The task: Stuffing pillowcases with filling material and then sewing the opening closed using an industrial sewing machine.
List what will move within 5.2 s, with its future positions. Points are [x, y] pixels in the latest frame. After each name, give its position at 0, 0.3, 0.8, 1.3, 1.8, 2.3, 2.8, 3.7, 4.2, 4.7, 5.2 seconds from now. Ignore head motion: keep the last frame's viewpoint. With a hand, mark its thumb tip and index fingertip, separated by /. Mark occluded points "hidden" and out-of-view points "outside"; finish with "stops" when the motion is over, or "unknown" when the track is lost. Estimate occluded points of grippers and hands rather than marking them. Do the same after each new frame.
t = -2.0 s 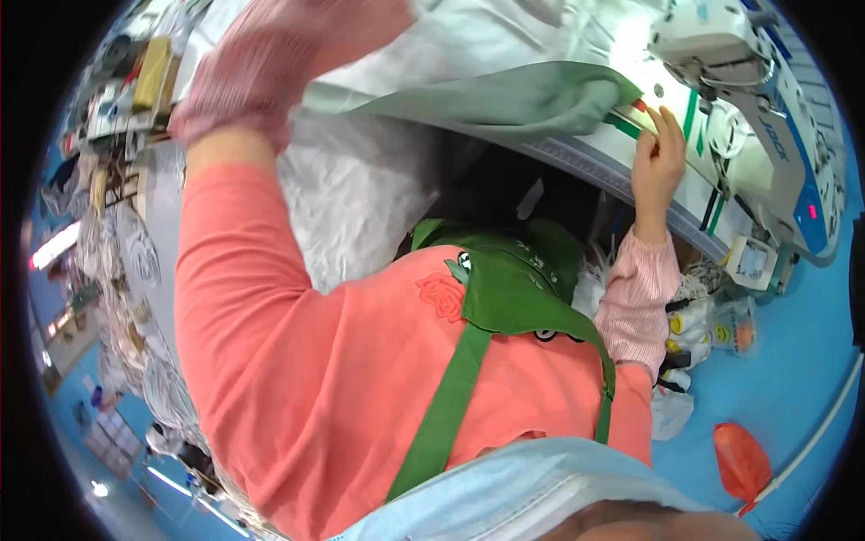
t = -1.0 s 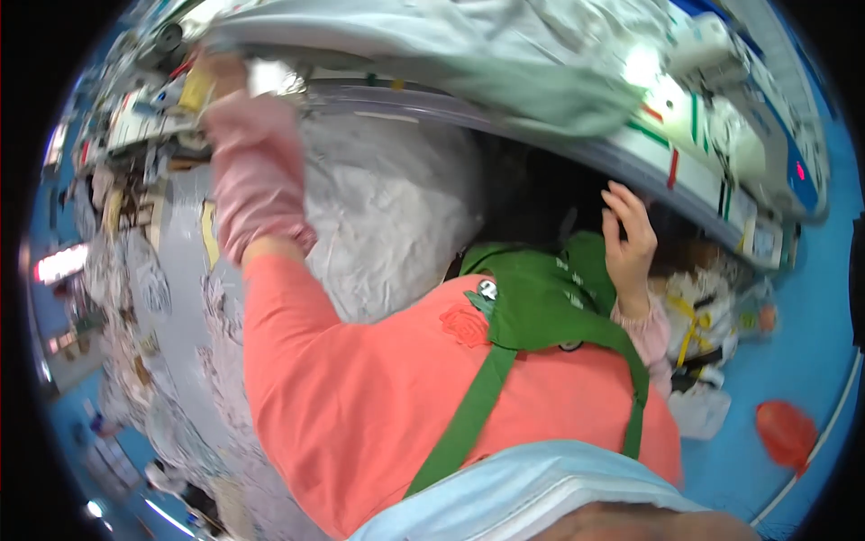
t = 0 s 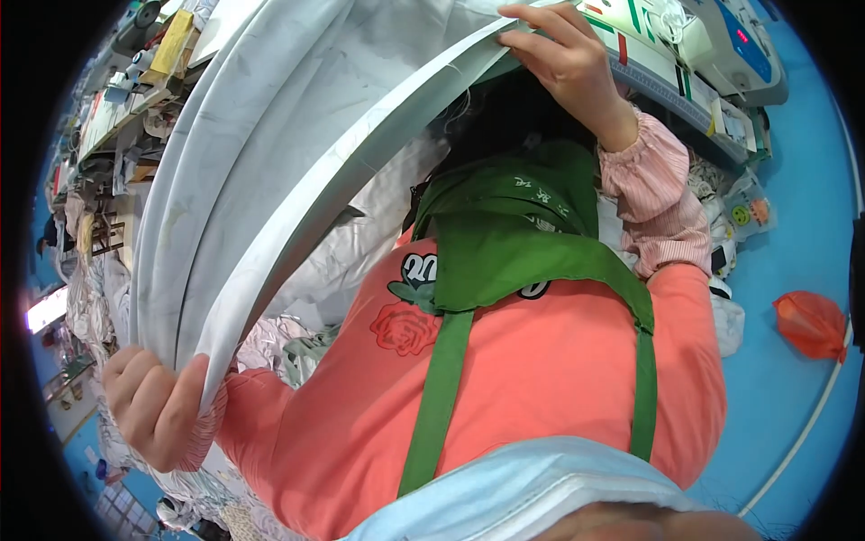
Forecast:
pale grey-green pillowcase: [304, 115] [407, 86] [483, 42] [475, 39] [478, 31] [480, 24] [463, 25] outside outside [450, 5] [443, 46]
left hand: [213, 379]/[193, 350] [225, 361]/[236, 327] [482, 5]/outside outside outside outside outside [568, 7]/[569, 5] outside [506, 46]/[508, 37] [466, 141]/[469, 136]
right hand: [510, 49]/[502, 32] [571, 118]/[573, 108] [557, 172]/[557, 164] [579, 136]/[579, 122] [587, 91]/[586, 77] [590, 53]/[593, 45] [589, 25]/[592, 19] [587, 16]/[581, 4] [590, 6]/outside [613, 81]/[612, 68] [567, 98]/[560, 85]

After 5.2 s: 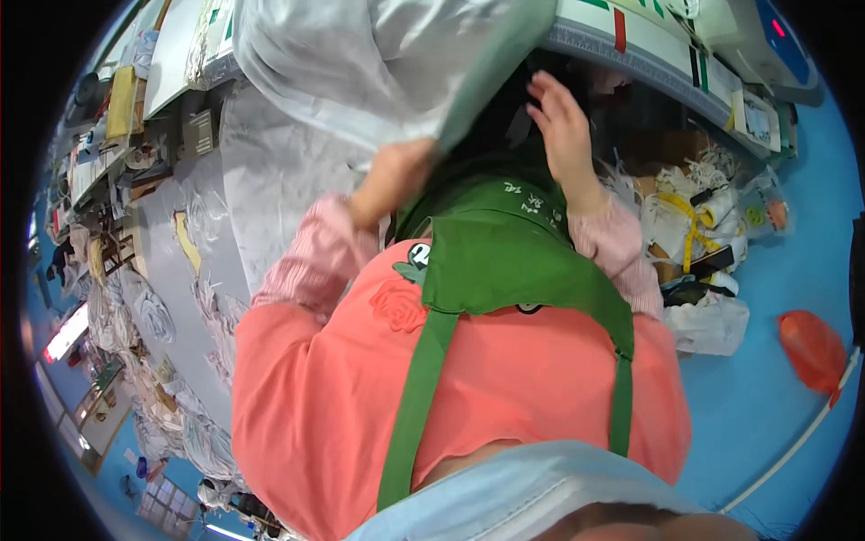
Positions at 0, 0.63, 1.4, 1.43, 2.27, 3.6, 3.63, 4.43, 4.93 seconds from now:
pale grey-green pillowcase: [385, 54] [443, 89] [456, 2] [455, 3] outside outside outside outside outside
left hand: [430, 159]/[433, 154] [503, 220]/[504, 212] outside outside outside [351, 19]/[359, 3] [365, 13]/outside outside outside
right hand: [545, 94]/[538, 75] [561, 159]/[551, 148] [555, 122]/[550, 105] [555, 118]/[551, 101] [577, 18]/[562, 3] [372, 43]/[372, 1] [376, 37]/outside [590, 3]/outside [552, 10]/[558, 1]

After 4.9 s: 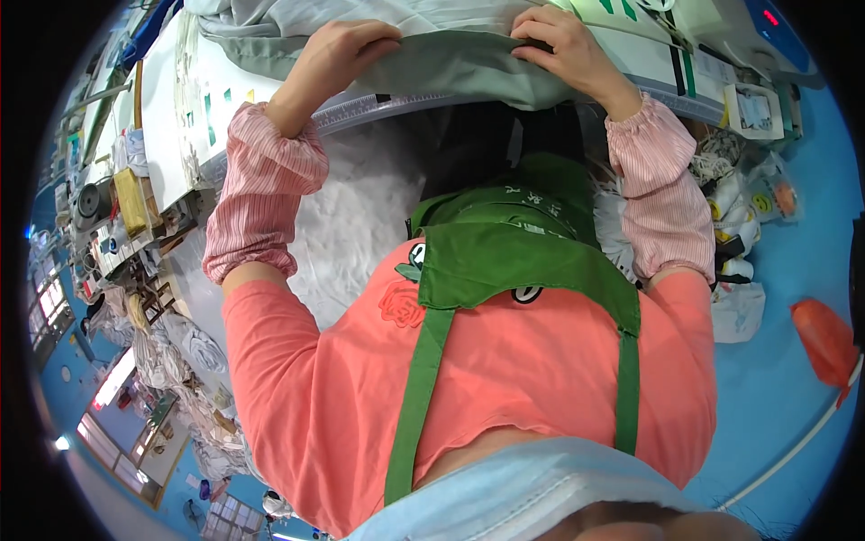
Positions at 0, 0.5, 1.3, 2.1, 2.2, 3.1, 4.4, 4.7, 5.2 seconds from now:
pale grey-green pillowcase: [426, 34] [410, 37] [421, 21] [412, 14] [406, 23] outside [416, 148] [419, 98] [385, 37]
left hand: [395, 43]/[396, 35] [340, 49]/[340, 38] [284, 42]/[285, 34] [255, 49]/[256, 42] [279, 44]/[281, 40] [462, 124]/[481, 97] [471, 280]/[483, 279] [489, 241]/[507, 232] [508, 59]/[516, 40]
right hand: [513, 55]/[518, 41] [561, 50]/[568, 42] [615, 54]/[617, 51] [618, 77]/[632, 58] [589, 41]/[590, 18] [651, 120]/[663, 59] [506, 270]/[500, 270] [526, 255]/[518, 248] [531, 213]/[523, 204]

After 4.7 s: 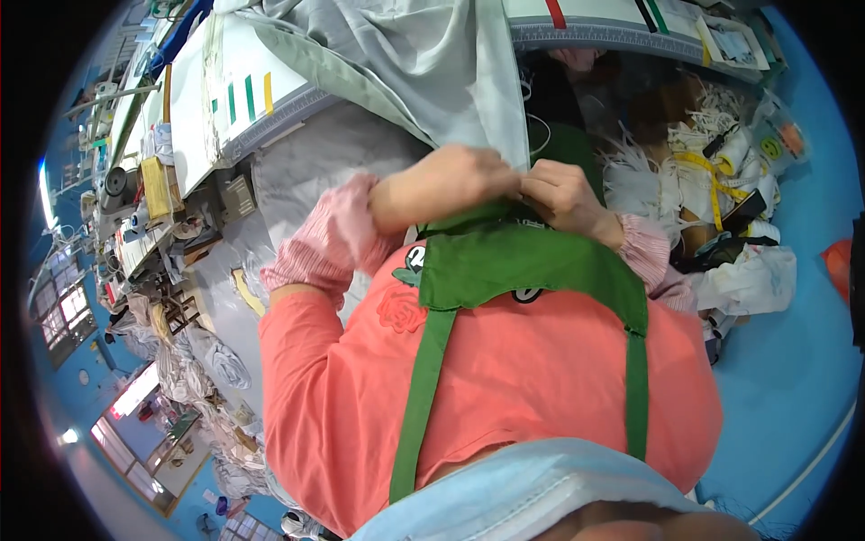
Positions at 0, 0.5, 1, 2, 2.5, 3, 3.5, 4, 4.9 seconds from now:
pale grey-green pillowcase: [406, 54] [384, 10] [362, 3] [380, 13] [384, 17] outside outside stops
left hand: [486, 182]/[501, 169] [488, 27]/[492, 10] outside [504, 66]/[501, 56] [500, 71]/[502, 60] [496, 77]/[500, 63] [486, 144]/[491, 123] [525, 136]/[532, 116] [536, 135]/[545, 118]
right hand: [527, 198]/[516, 188] [532, 168]/[522, 158] [526, 108]/[521, 95] [522, 70]/[511, 55] [525, 74]/[512, 56] [539, 65]/[521, 48] [668, 12]/[675, 13] [666, 2]/[670, 11] [717, 49]/[720, 49]

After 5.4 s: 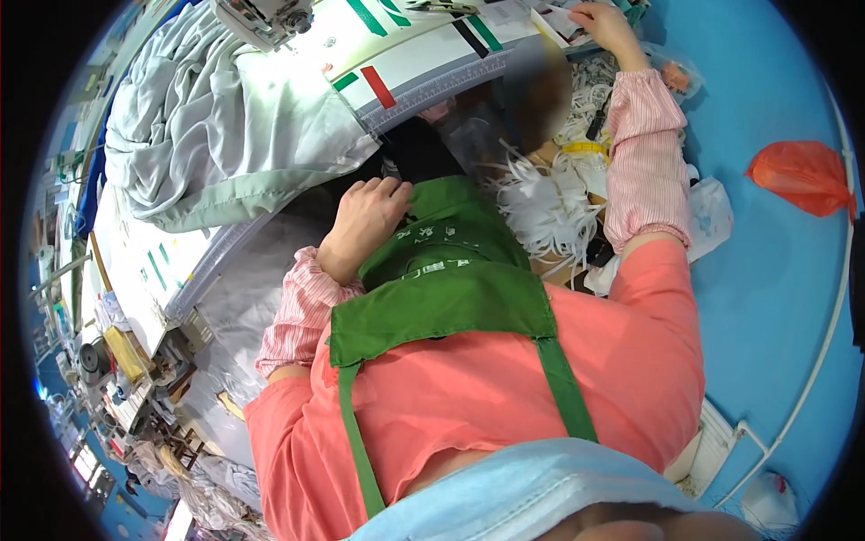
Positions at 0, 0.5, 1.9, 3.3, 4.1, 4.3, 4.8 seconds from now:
pale grey-green pillowcase: [236, 124] [236, 124] [236, 124] [236, 124] [212, 135] [208, 132] [200, 127]
small white label: hidden [596, 7] [377, 117] [352, 141] [347, 157] [345, 157] [338, 141]
left hand: [407, 208]/[407, 188] [407, 210]/[409, 190] [357, 125]/[376, 115] [323, 127]/[324, 127] [304, 87]/[302, 84] [299, 81]/[297, 81] [292, 77]/[286, 84]
right hand: [575, 16]/[575, 20] [591, 1]/outside [389, 123]/[392, 124] [379, 114]/[370, 104] [370, 150]/[357, 145] [369, 151]/[355, 146] [367, 131]/[348, 129]

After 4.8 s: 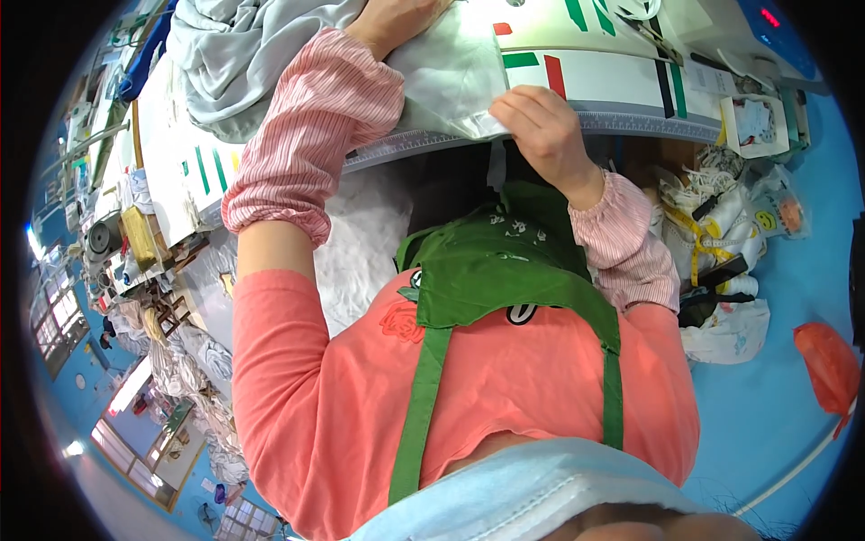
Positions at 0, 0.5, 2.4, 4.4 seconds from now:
pale grey-green pillowcase: [304, 30] [367, 82] [320, 59] [292, 52]
small white label: [485, 123] [481, 97] hidden hidden
left hand: [435, 7]/[425, 11] [381, 53]/[385, 35] [254, 141]/[254, 127] [436, 20]/[437, 17]
right hand: [513, 117]/[497, 109] [510, 95]/[490, 82] [488, 59]/[487, 55] [517, 11]/[528, 6]

